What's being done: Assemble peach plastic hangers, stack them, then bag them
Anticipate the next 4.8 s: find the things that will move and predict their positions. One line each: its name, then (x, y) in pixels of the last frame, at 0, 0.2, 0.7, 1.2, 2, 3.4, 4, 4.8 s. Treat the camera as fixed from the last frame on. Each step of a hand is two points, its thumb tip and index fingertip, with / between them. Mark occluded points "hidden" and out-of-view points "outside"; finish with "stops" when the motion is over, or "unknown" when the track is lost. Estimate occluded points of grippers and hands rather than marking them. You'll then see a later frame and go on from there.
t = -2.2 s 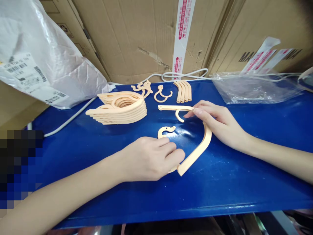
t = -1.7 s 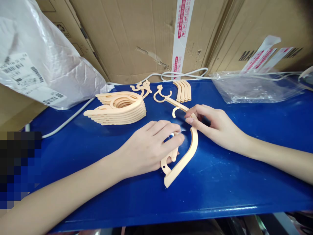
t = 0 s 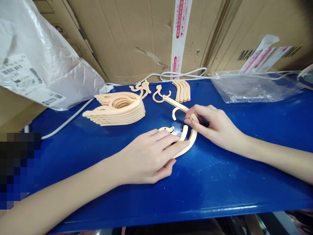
peach plastic folding hanger body: (191, 136) (191, 136) (188, 136) (189, 158) (189, 158) (184, 155) (167, 141) (163, 139)
peach plastic hanger hook: (175, 136) (167, 131) (167, 131) (167, 131) (166, 132) (200, 129) (196, 119) (205, 129)
left hand: (174, 157)/(188, 144) (173, 156)/(188, 145) (172, 150)/(185, 143) (179, 162)/(176, 159) (174, 171)/(177, 167) (179, 161)/(167, 155) (165, 131)/(160, 131) (162, 127)/(166, 126)
right hand: (186, 121)/(188, 123) (185, 124)/(188, 126) (186, 131)/(188, 135) (191, 124)/(178, 119) (175, 138)/(158, 124) (198, 147)/(183, 146) (184, 145)/(177, 139) (192, 126)/(195, 122)

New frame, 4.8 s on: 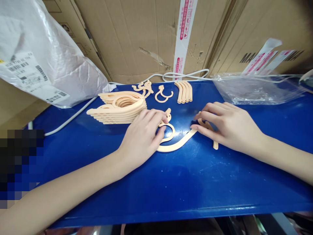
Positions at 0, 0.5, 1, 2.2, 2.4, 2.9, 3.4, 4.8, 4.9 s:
peach plastic folding hanger body: (165, 138) (166, 130) (167, 129) stops
peach plastic hanger hook: (207, 129) (204, 125) (194, 119) (201, 121) (202, 123) (205, 128) (208, 133) (203, 112) (203, 113)
left hand: (165, 127)/(169, 126) (173, 146)/(180, 144) (172, 142)/(178, 135) (166, 142)/(170, 140) (167, 142)/(174, 136) (171, 141)/(170, 142) (171, 141)/(168, 144) (172, 140)/(167, 144) (172, 139)/(167, 143)
right hand: (195, 126)/(197, 123) (197, 129)/(199, 127) (203, 122)/(198, 126) (199, 127)/(191, 126) (201, 127)/(196, 129) (200, 126)/(192, 129) (194, 124)/(195, 125) (202, 117)/(190, 109) (201, 115)/(189, 109)

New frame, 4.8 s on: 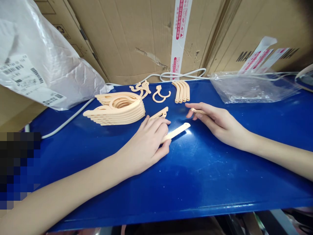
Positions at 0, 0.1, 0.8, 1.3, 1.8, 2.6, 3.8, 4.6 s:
peach plastic hanger hook: (200, 112) (199, 113) (197, 119) (197, 125) (197, 124) (200, 123) (198, 127) (199, 129)
left hand: (169, 140)/(164, 144) (169, 139)/(164, 143) (176, 141)/(166, 144) (176, 142)/(172, 139) (176, 141)/(173, 138) (175, 140)/(171, 139) (174, 140)/(172, 141) (174, 141)/(172, 143)
right hand: (198, 116)/(186, 109) (198, 114)/(186, 108) (194, 125)/(185, 115) (191, 133)/(185, 127) (190, 129)/(188, 128) (190, 127)/(191, 130) (193, 129)/(197, 128) (193, 131)/(196, 124)

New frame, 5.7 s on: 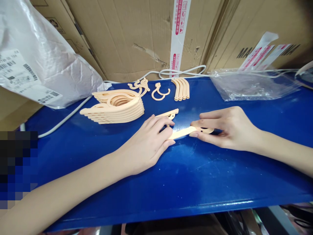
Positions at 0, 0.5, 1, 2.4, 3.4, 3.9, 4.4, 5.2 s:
peach plastic folding hanger body: (171, 131) (169, 136) (167, 140) (167, 142) (184, 139) (184, 138) (181, 137) (181, 133)
peach plastic hanger hook: (205, 130) (205, 135) (196, 129) (182, 142) (178, 129) (180, 130) (176, 133) (177, 129)
left hand: (174, 140)/(172, 140) (176, 142)/(168, 142) (164, 132)/(165, 135) (162, 133)/(163, 133) (163, 134)/(174, 130) (165, 143)/(177, 128) (174, 150)/(177, 128) (174, 148)/(179, 122)
right hand: (194, 134)/(188, 129) (203, 146)/(199, 146) (208, 144)/(201, 154) (196, 159)/(194, 152) (195, 127)/(190, 127) (193, 139)/(186, 128) (194, 166)/(175, 131) (195, 128)/(206, 135)

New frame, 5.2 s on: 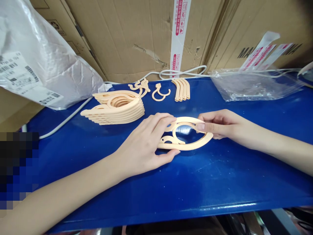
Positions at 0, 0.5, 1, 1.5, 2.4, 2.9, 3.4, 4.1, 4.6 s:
peach plastic folding hanger body: (182, 134) (182, 137) (182, 137) (181, 139) (159, 102) (108, 94) (114, 96) (113, 96) (112, 100)
peach plastic hanger hook: (178, 130) (176, 132) (176, 133) (175, 134) (152, 97) (103, 91) (109, 92) (109, 93) (110, 97)
left hand: (175, 149)/(180, 124) (183, 159)/(182, 119) (184, 162)/(182, 116) (181, 164)/(180, 118) (162, 130)/(159, 79) (109, 106)/(104, 81) (113, 107)/(110, 84) (113, 110)/(111, 84) (91, 113)/(91, 85)
right hand: (196, 129)/(207, 136) (195, 131)/(206, 139) (195, 138)/(201, 141) (194, 139)/(197, 143) (198, 122)/(192, 118) (194, 131)/(185, 122) stops

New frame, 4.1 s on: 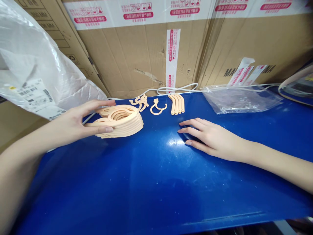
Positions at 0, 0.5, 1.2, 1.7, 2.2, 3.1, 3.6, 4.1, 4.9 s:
left hand: (116, 127)/(115, 103) (97, 129)/(98, 105) (99, 129)/(99, 106) (97, 110)/(100, 104) (103, 115)/(105, 111) (135, 126)/(147, 111) (167, 142)/(168, 128) stops
right hand: (187, 143)/(179, 134) (187, 143)/(179, 135) (187, 143)/(179, 134) (188, 143)/(179, 134) (187, 143)/(179, 134) (187, 144)/(179, 135) (187, 144)/(178, 133) (187, 144)/(178, 133) (185, 132)/(178, 121)

